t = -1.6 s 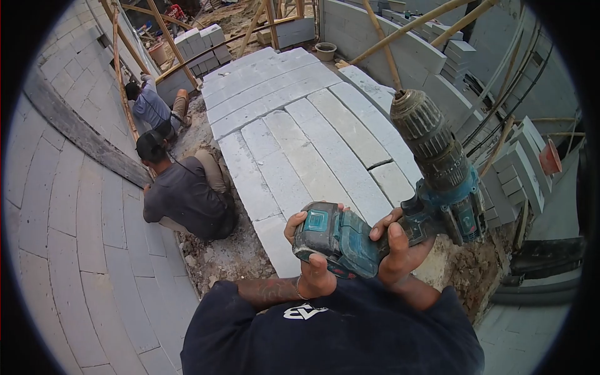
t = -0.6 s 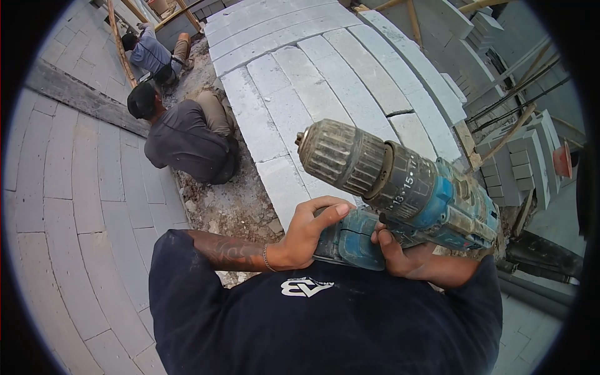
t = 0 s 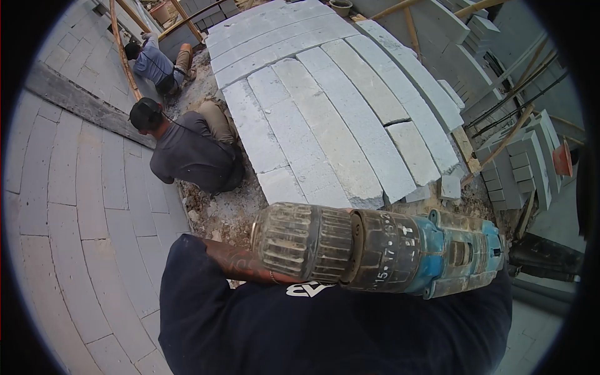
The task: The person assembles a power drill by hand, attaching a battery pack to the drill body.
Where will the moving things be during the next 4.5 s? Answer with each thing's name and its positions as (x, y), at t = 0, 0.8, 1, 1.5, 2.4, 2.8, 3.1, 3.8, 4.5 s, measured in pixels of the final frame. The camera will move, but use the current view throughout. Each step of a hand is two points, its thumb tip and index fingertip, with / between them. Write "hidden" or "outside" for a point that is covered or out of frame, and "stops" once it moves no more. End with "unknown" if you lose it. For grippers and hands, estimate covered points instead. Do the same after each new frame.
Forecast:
teal cordless drill body: (398, 253) (399, 152) (400, 155) (403, 147) (403, 137) (374, 161) (359, 187) (351, 209) (353, 205)
teal drill battery pack: (338, 244) (338, 199) (337, 200) (340, 203) (337, 180) (344, 201) (340, 221) hidden hidden
left hand: (327, 223)/(347, 207) (349, 196)/(347, 180) (349, 198)/(345, 183) (339, 194)/(338, 180) (332, 166)/(336, 160) (321, 183)/(321, 177) (311, 157)/(336, 149) (313, 162)/(328, 158) (320, 156)/(327, 160)
right hand: (370, 250)/(369, 237) (381, 181)/(371, 150) (380, 185)/(371, 158) (395, 165)/(380, 148) (390, 150)/(377, 131) (360, 189)/(356, 160) (347, 215)/(343, 202) (342, 213)/(343, 196) (344, 225)/(340, 215)

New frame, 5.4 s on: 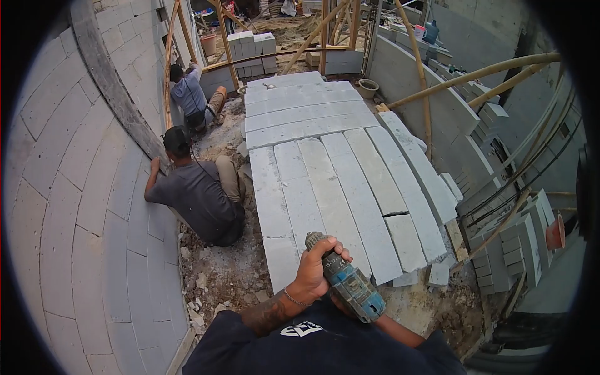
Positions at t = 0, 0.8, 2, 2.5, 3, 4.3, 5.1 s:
teal cordless drill body: (347, 281) (350, 287) (361, 301) (357, 298) (355, 289) (391, 239) (397, 228)
teal drill battery pack: hidden hidden (337, 251) (325, 261) (329, 258) (333, 276) (342, 259)
left hand: (332, 238)/(333, 246) (337, 244)/(337, 250) (368, 310)/(371, 293) (370, 301)/(372, 264) (367, 291)/(372, 262) (327, 266)/(333, 258) (324, 263)/(323, 251)
right hand: (329, 301)/(329, 290) (333, 303)/(338, 293) (345, 299)/(351, 287) (343, 299)/(347, 288) (340, 297)/(343, 288) (386, 250)/(371, 236) (388, 236)/(378, 224)

